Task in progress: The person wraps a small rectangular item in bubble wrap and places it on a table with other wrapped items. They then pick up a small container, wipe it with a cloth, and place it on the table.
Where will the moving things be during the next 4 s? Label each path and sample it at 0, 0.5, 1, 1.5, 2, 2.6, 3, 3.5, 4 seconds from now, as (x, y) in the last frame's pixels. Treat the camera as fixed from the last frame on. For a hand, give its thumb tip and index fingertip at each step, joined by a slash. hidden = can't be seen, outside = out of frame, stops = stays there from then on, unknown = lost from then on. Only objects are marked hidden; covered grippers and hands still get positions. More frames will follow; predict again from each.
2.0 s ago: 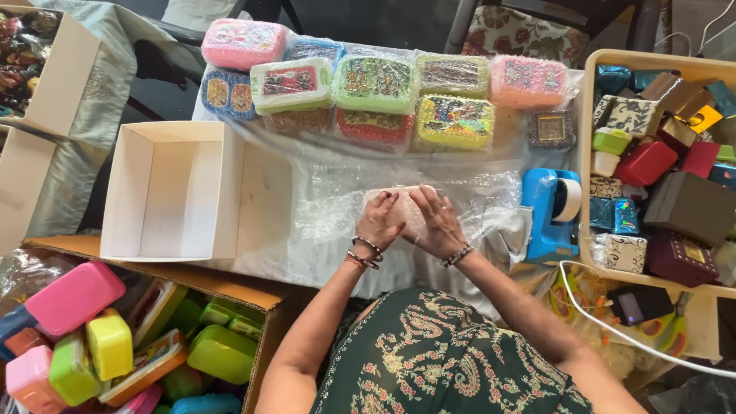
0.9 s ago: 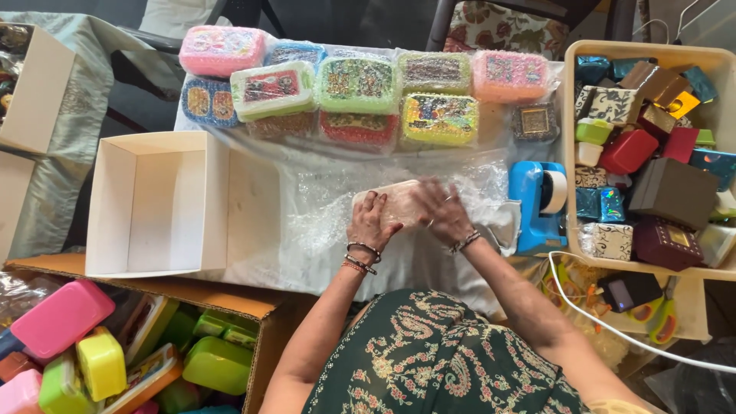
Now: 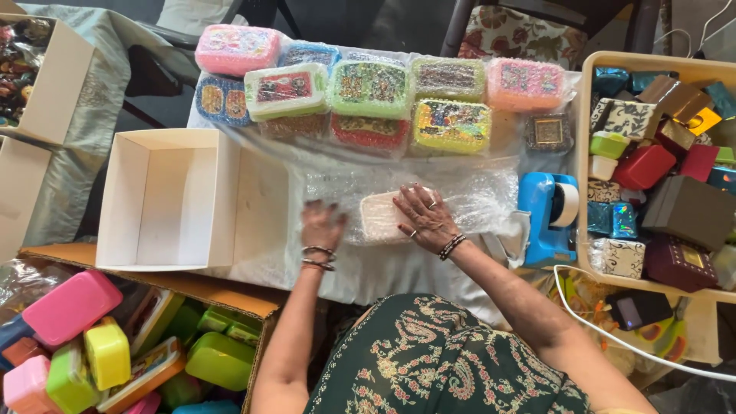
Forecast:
left hand: (346, 217)/(335, 203) (381, 178)/(381, 159) (392, 177)/(391, 174) (390, 212)/(394, 205) (393, 223)/(394, 212) (392, 218)/(393, 209) (384, 222)/(370, 197) (326, 236)/(313, 213) (407, 217)/(393, 185)
right hand: (399, 226)/(395, 197) (399, 227)/(394, 197) (398, 228)/(395, 198) (397, 232)/(395, 204) (418, 206)/(406, 191) (403, 212)/(399, 191) (389, 244)/(392, 196) (391, 250)/(393, 198) (395, 247)/(394, 196)

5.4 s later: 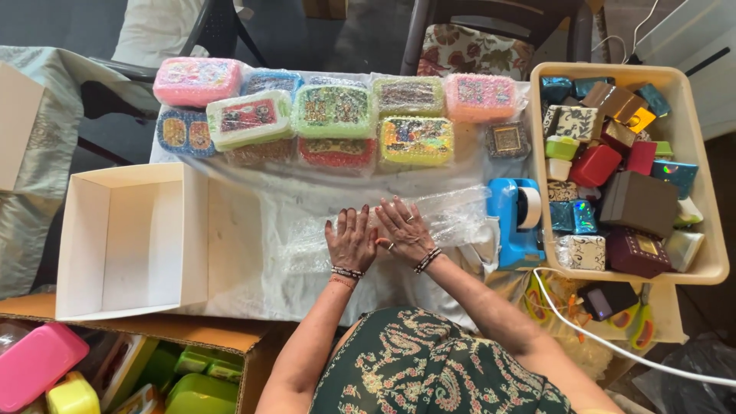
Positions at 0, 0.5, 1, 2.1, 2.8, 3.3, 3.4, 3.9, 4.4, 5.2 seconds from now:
clear bubble wrap sheet: (384, 229) (384, 226) (383, 228) (381, 229) (381, 230) (381, 227) (381, 227) (370, 228) (354, 228) (350, 227)
left hand: (374, 227)/(364, 203) (373, 225)/(362, 201) (363, 237)/(349, 210) (355, 223)/(344, 194) (370, 233)/(387, 214) (371, 232)/(386, 215) (371, 232)/(386, 215) (369, 233)/(384, 215) (363, 235)/(365, 229) (367, 247)/(365, 220)
right hand: (377, 243)/(377, 207) (388, 236)/(388, 209) (366, 252)/(368, 208) (365, 263)/(372, 207) (430, 249)/(430, 246) (435, 220)/(435, 221) (434, 218)/(433, 218) (413, 213)/(411, 212) (366, 257)/(371, 215) (370, 259)/(376, 205)

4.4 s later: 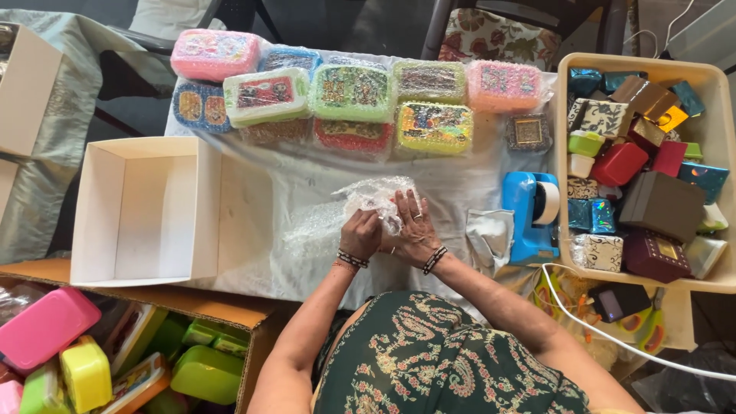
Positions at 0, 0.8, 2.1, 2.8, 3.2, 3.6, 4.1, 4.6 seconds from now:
pale pink lunch box with cartoon lid: (383, 221) (381, 219) (386, 233) (385, 237) (381, 236) (380, 239) (380, 231) (378, 231)
left hand: (377, 225)/(379, 218) (380, 237)/(380, 210) (383, 241)/(366, 225) (381, 242)/(361, 226) (383, 241)/(349, 218) (355, 193)/(338, 183) (384, 178)/(382, 178) (381, 188)/(386, 183)
right hand: (379, 247)/(386, 205) (382, 249)/(392, 195) (393, 244)/(402, 215) (395, 224)/(407, 210) (377, 236)/(383, 219) (376, 237)/(375, 215) stops

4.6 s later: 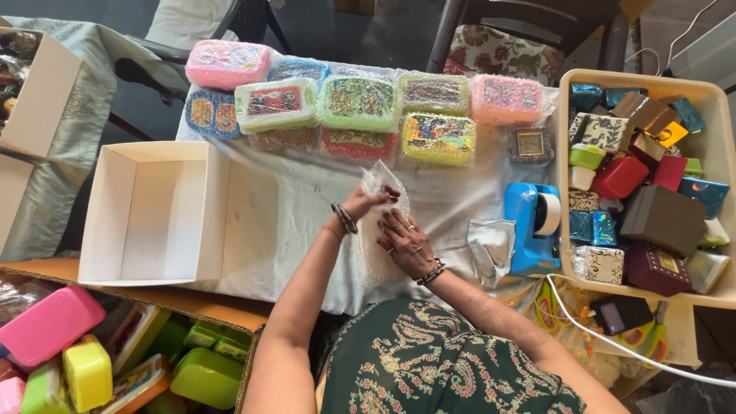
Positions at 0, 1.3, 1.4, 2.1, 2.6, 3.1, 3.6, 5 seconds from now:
clear bubble wrap sheet: (383, 228) (384, 237) (384, 238) (377, 244) (379, 244) (381, 240) stops
left hand: (387, 196)/(392, 190) (397, 274)/(393, 248) (396, 275)/(394, 249) (389, 276)/(392, 252) (386, 278)/(383, 247) (388, 269)/(388, 249) (390, 274)/(390, 250) (389, 254)/(391, 243)
right hand: (379, 241)/(380, 222) (403, 197)/(398, 199) (394, 192)/(391, 203) (389, 229)/(384, 227) (395, 250)/(390, 245) (395, 259)/(393, 249) (400, 254)/(396, 245) (388, 267)/(393, 243)

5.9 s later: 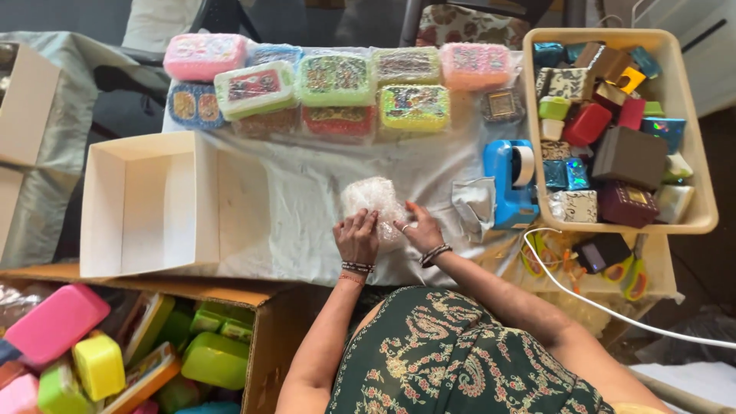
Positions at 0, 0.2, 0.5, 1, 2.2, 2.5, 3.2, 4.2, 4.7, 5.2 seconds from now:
pale pink lunch box with cartoon lid: (373, 213) (368, 212) (357, 214) (344, 216) (383, 211) (383, 211) (386, 218) (387, 214) (365, 200) (248, 155)
clear bubble wrap sheet: (373, 213) (368, 212) (357, 214) (344, 216) (383, 211) (383, 211) (386, 218) (387, 214) (365, 200) (248, 155)
left hand: (374, 220)/(374, 212) (377, 224)/(369, 214) (375, 236)/(345, 219) (365, 235)/(328, 227) (366, 200)/(356, 183) (372, 205)/(362, 188) (373, 208)/(364, 192) (382, 226)/(379, 221) (349, 210)/(353, 206) (236, 163)/(247, 156)
right hand: (394, 223)/(408, 200) (393, 210)/(392, 221) (365, 230)/(367, 222) (360, 250)/(354, 236) (393, 197)/(399, 192) (390, 199)/(398, 193) (394, 199)/(405, 197) (412, 192)/(412, 210) (418, 206)/(413, 207) (422, 212)/(422, 209)

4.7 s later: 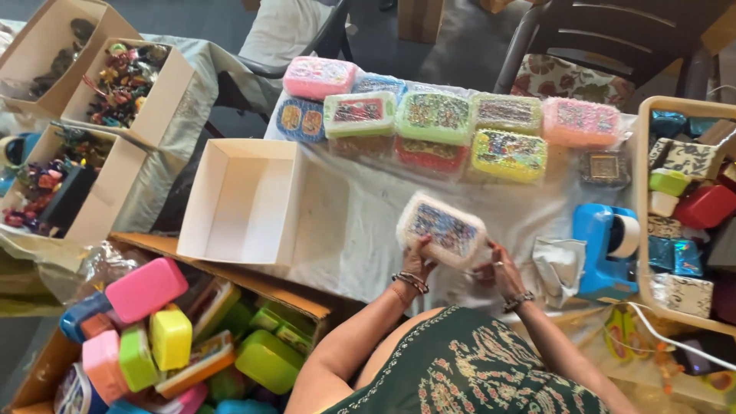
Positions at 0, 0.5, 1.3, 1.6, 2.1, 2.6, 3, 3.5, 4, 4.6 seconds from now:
pale pink lunch box with cartoon lid: (442, 230) (336, 165) (409, 200) (432, 212) (452, 226) (460, 245) (466, 228) stops
clear bubble wrap sheet: (442, 230) (336, 165) (415, 197) (435, 208) (452, 219) (460, 241) (466, 228) stops
left hand: (425, 238)/(427, 234) (326, 171)/(334, 165) (387, 204)/(400, 195) (405, 212)/(425, 206) (428, 230)/(437, 225) (446, 261)/(453, 222) (433, 226)/(434, 211) (464, 246)/(475, 233) (464, 249)/(478, 220) (466, 246)/(480, 217)
right hand: (497, 248)/(489, 246) (500, 255)/(499, 252) (474, 227)/(488, 206) (474, 230)/(474, 221) (507, 228)/(485, 221) (503, 239)/(486, 225) (479, 243)/(492, 224) (479, 248)/(485, 224) (477, 248)/(481, 226) (483, 244)/(486, 220)

